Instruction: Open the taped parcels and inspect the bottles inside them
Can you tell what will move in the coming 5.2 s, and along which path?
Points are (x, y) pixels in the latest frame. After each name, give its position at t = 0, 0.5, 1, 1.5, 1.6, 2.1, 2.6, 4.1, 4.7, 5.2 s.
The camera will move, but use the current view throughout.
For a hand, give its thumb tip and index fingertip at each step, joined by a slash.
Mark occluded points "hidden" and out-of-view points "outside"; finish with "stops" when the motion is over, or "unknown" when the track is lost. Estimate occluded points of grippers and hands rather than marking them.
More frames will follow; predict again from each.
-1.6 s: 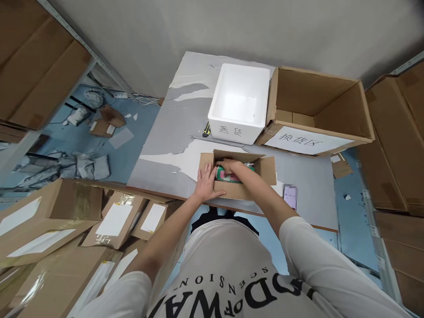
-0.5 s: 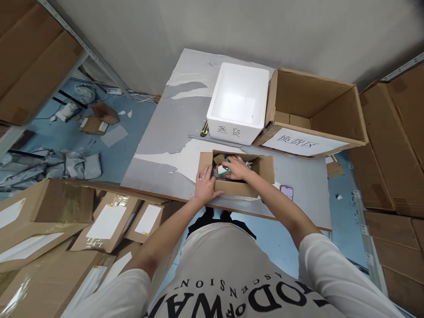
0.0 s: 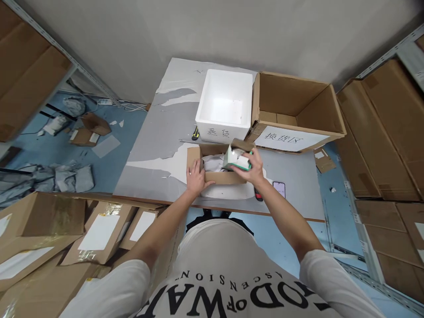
small brown shipping carton: (219, 166) (220, 152) stops
green and white product box: (237, 159) (247, 181) (234, 188) (235, 186) (235, 187) (234, 189) (237, 189) (228, 189) (231, 188) (231, 181)
cream bottle with silver cap: hidden hidden hidden hidden hidden (231, 187) (234, 187) (232, 187) (268, 181) (248, 179)
left hand: (214, 181)/(206, 173) (210, 167)/(203, 154) (216, 179)/(215, 170) (232, 185)/(233, 185) (233, 183)/(232, 186) (229, 187)/(229, 186) (239, 195)/(231, 188) (231, 198)/(227, 186) (232, 198)/(226, 185) (230, 193)/(230, 176)
right hand: (231, 169)/(239, 156) (244, 190)/(252, 181) (229, 195)/(232, 187) (240, 196)/(238, 187) (245, 191)/(239, 186) (242, 188)/(236, 189) (235, 196)/(236, 180) (233, 193)/(235, 184) (289, 175)/(294, 163) (262, 159)/(263, 159)

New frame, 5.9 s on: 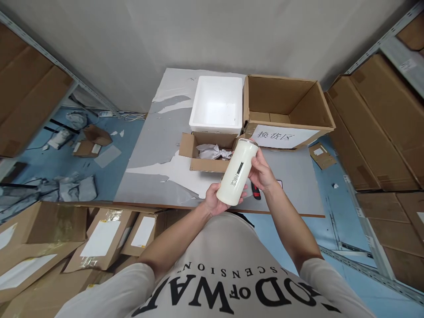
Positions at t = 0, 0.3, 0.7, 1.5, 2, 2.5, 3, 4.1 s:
cream bottle with silver cap: (237, 172) (241, 169) (237, 167) (236, 171) (234, 169) (235, 170) (246, 177) (231, 183)
left hand: (222, 179)/(243, 182) (230, 187)/(234, 176) (240, 192)/(225, 177) (218, 182)/(237, 185) (222, 192)/(222, 183) (219, 182)/(236, 188) (232, 206)/(225, 175) (230, 197)/(224, 174)
right hand: (252, 157)/(248, 142) (250, 154)/(251, 140) (243, 155)/(252, 138) (253, 156)/(250, 141) (251, 155)/(250, 144) (246, 153)/(248, 143) (251, 185)/(262, 172) (230, 194)/(230, 185)

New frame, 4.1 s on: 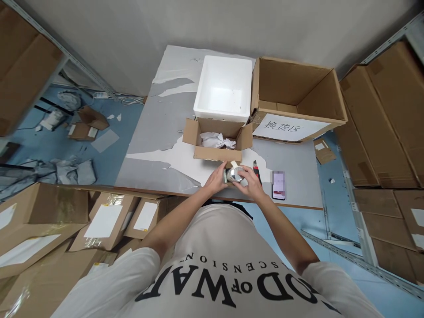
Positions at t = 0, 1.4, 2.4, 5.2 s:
green and white product box: (231, 176) (230, 176) (232, 174) (263, 108)
left hand: (234, 187)/(228, 164) (234, 186)/(232, 162) (233, 184)/(230, 166) (200, 169)/(196, 160)
right hand: (235, 184)/(235, 175) (234, 183)/(229, 172) (232, 183)/(232, 177) (231, 163)/(233, 155)

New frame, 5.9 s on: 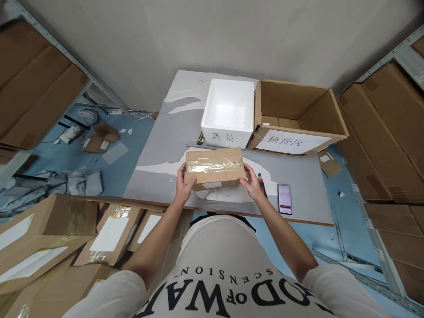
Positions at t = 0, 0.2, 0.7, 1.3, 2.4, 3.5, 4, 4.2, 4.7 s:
small brown shipping carton: (215, 167) (220, 169) (224, 171) (224, 170) (221, 163) (225, 180) (226, 182) stops
red and black utility knife: (262, 185) (262, 185) (261, 183) (270, 157) (225, 159) (225, 174) (219, 176) (220, 177) (244, 183)
left hand: (195, 178)/(185, 163) (202, 180)/(191, 164) (207, 180)/(203, 167) (218, 187)/(218, 176) (211, 184)/(196, 163) (211, 182)/(202, 178) (211, 184)/(202, 180) stops
right hand: (241, 180)/(244, 163) (243, 184)/(248, 168) (257, 187)/(264, 181) (266, 171)/(268, 162) (234, 163)/(228, 157) (235, 176)/(230, 172) (228, 178)/(223, 175) (231, 179)/(224, 176) (259, 184)/(250, 183)

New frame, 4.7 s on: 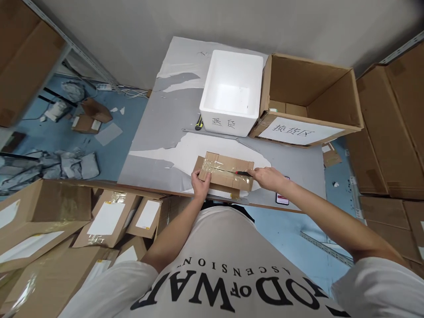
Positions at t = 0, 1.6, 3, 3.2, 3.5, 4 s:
small brown shipping carton: (227, 174) (225, 172) (329, 171) stops
red and black utility knife: (244, 173) (265, 180) stops
left hand: (209, 174)/(201, 172) (207, 174)/(202, 171) (243, 189)/(245, 181) (215, 171)/(205, 155) (214, 169)/(215, 143) (215, 167)/(217, 150)
right hand: (260, 177)/(250, 175) (254, 179)/(255, 172) (350, 215)/(356, 209) (279, 175)/(279, 170) (230, 166)/(236, 148) (217, 168)/(212, 147)

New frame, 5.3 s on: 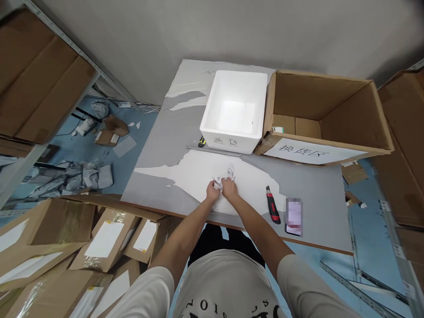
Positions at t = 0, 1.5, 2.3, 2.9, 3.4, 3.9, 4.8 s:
crumpled white packing paper: (222, 182) (274, 252) stops
taped brown parcel with white labels: (42, 241) (42, 241) (42, 241) (43, 242) (30, 258) (120, 227) (235, 196)
left hand: (219, 191)/(217, 181) (169, 236)/(166, 229) outside outside outside (19, 293)/(51, 266) (208, 198)/(210, 187)
right hand: (223, 191)/(222, 182) (286, 196)/(287, 187) (44, 240)/(62, 219) unknown

